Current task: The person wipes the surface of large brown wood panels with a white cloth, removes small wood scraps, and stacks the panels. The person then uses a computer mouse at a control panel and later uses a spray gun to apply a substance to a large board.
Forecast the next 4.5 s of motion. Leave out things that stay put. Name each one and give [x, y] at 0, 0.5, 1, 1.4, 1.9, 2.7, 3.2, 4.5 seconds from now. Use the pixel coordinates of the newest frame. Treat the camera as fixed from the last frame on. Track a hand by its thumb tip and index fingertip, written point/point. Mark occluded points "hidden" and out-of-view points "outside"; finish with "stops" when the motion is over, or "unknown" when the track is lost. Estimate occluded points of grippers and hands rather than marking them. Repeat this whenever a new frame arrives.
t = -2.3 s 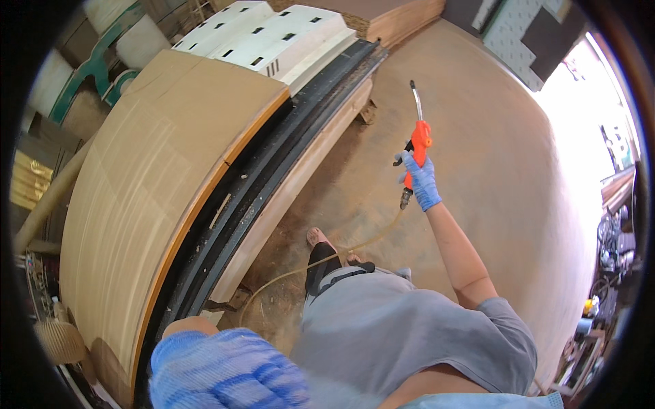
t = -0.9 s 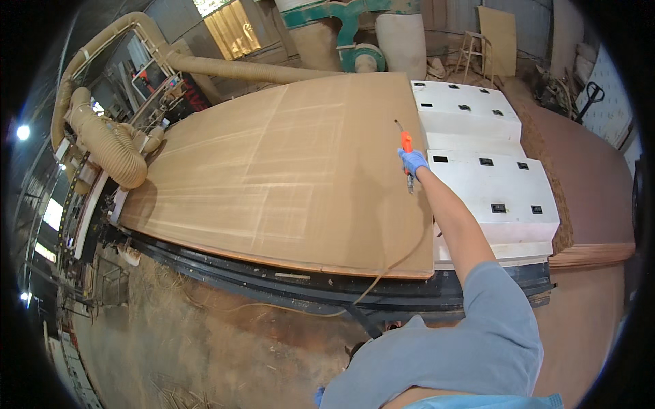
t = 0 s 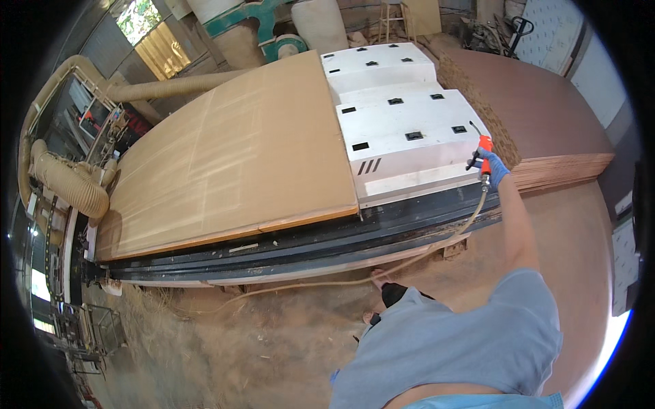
orange air spray gun with hose: [485, 149] [469, 183] [485, 202] [395, 229] [268, 249] [199, 193] [189, 175] [142, 244]
left hand: [336, 362]/[341, 364] [350, 333]/[352, 333] [387, 337]/[387, 339] [370, 343]/[370, 343] outside [256, 387]/[258, 388] [227, 386]/[230, 386] [193, 367]/[196, 368]
right hand: [479, 148]/[475, 154] [468, 189]/[466, 196] [482, 212]/[484, 214] [399, 242]/[408, 238] [270, 262]/[277, 256] [195, 200]/[208, 206] [183, 180]/[194, 189] [140, 250]/[146, 253]

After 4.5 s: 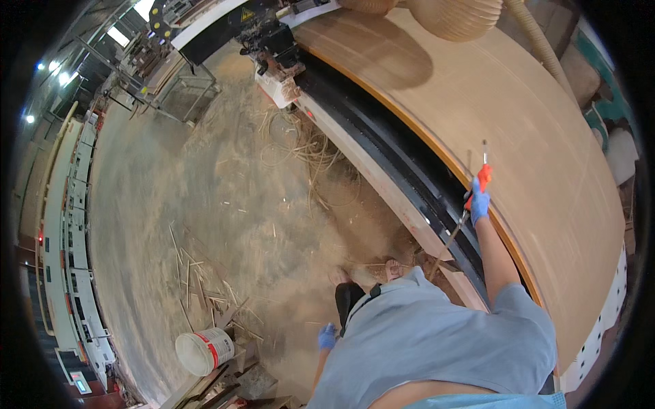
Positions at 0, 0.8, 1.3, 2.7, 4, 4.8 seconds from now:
orange air spray gun with hose: [483, 180] [364, 134] [325, 71] [376, 97] [306, 43] [305, 58]
left hand: [332, 324]/[331, 323] [258, 260]/[259, 260] [268, 242]/[271, 242] [267, 207]/[269, 210] [262, 228]/[263, 230] [250, 228]/[250, 230]
right hand: [471, 178]/[466, 187] [352, 139]/[358, 150] [318, 73]/[323, 85] [368, 99]/[374, 110] [300, 44]/[306, 57] [299, 61]/[304, 72]

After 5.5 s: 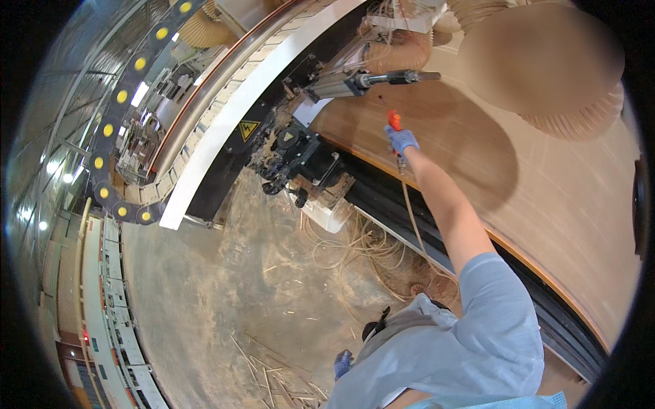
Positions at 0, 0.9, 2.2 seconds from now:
orange air spray gun with hose: [395, 124] [356, 249] [263, 158]
left hand: [348, 352]/[347, 350] [299, 360]/[303, 364] [219, 251]/[221, 253]
right hand: [386, 127]/[393, 140] [345, 253]/[353, 256] [257, 158]/[261, 167]

